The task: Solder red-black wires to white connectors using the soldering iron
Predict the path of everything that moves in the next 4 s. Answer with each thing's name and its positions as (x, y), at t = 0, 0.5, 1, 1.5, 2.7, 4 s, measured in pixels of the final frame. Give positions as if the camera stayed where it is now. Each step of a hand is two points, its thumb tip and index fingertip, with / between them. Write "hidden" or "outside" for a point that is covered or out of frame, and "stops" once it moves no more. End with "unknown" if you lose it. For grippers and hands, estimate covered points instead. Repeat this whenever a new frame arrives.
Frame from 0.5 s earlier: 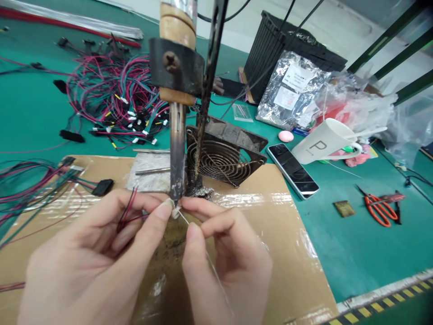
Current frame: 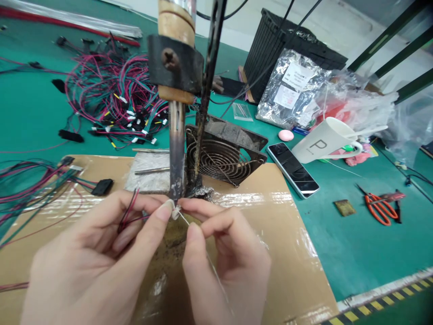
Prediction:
left hand: (175, 199)/(156, 198) (171, 207)/(157, 209) (171, 211)/(157, 215) (170, 201)/(156, 203) unknown

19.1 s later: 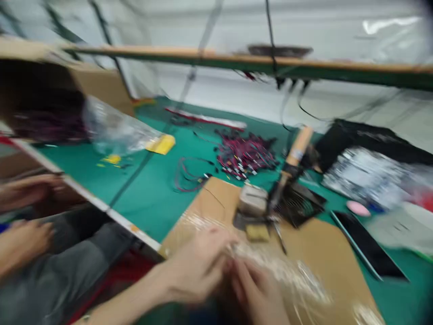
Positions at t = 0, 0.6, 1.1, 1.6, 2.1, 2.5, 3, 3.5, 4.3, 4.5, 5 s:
red-black wire harness with white tag: (229, 248) (231, 255) (222, 238) (233, 250) (238, 255) (245, 252) (237, 248) (238, 251) (243, 252) (243, 250) (235, 247)
thin silver solder wire: hidden hidden hidden hidden hidden hidden (272, 271) (278, 270) (284, 272) (284, 272) (285, 279)
left hand: (230, 267)/(239, 249) (221, 253)/(233, 256) (212, 237)/(214, 249) (228, 273)/(238, 263) (233, 260)/(231, 268) unknown

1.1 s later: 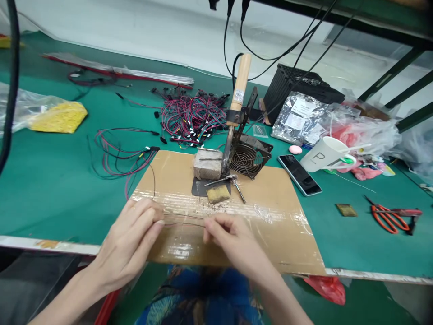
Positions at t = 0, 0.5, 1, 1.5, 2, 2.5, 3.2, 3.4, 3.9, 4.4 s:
red-black wire harness with white tag: (169, 219) (185, 225) (192, 228) (198, 223) (189, 222) (189, 226) (193, 225) (192, 223) (182, 224) (184, 224)
thin silver solder wire: hidden hidden hidden hidden (225, 229) (229, 227) (234, 228) (234, 227) (235, 234) (234, 236)
left hand: (157, 222)/(162, 233) (184, 248)/(194, 235) (186, 235)/(186, 243) unknown
right hand: (204, 219)/(206, 247) (199, 225)/(205, 250) (205, 223)/(206, 243) (202, 226)/(203, 247) (197, 223)/(199, 239) (194, 217)/(195, 222) (199, 216)/(198, 223) (200, 217)/(198, 223) (199, 218)/(198, 227) (197, 220)/(195, 228)

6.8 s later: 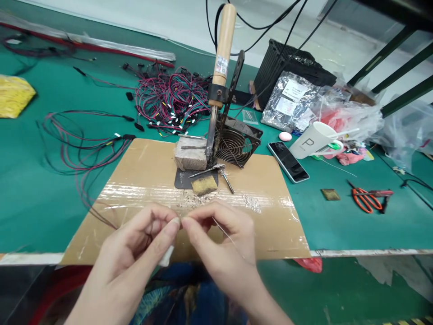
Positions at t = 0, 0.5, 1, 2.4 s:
red-black wire harness with white tag: (168, 229) (151, 216) (164, 203) (173, 200)
thin silver solder wire: (224, 231) (249, 220) hidden (232, 208)
left hand: (173, 226)/(173, 223) (176, 210)/(167, 209) (187, 197)/(175, 197) (194, 197)/(186, 200)
right hand: (184, 221)/(183, 233) (227, 203)/(221, 210) (262, 197)/(260, 201) (205, 193)/(203, 194)

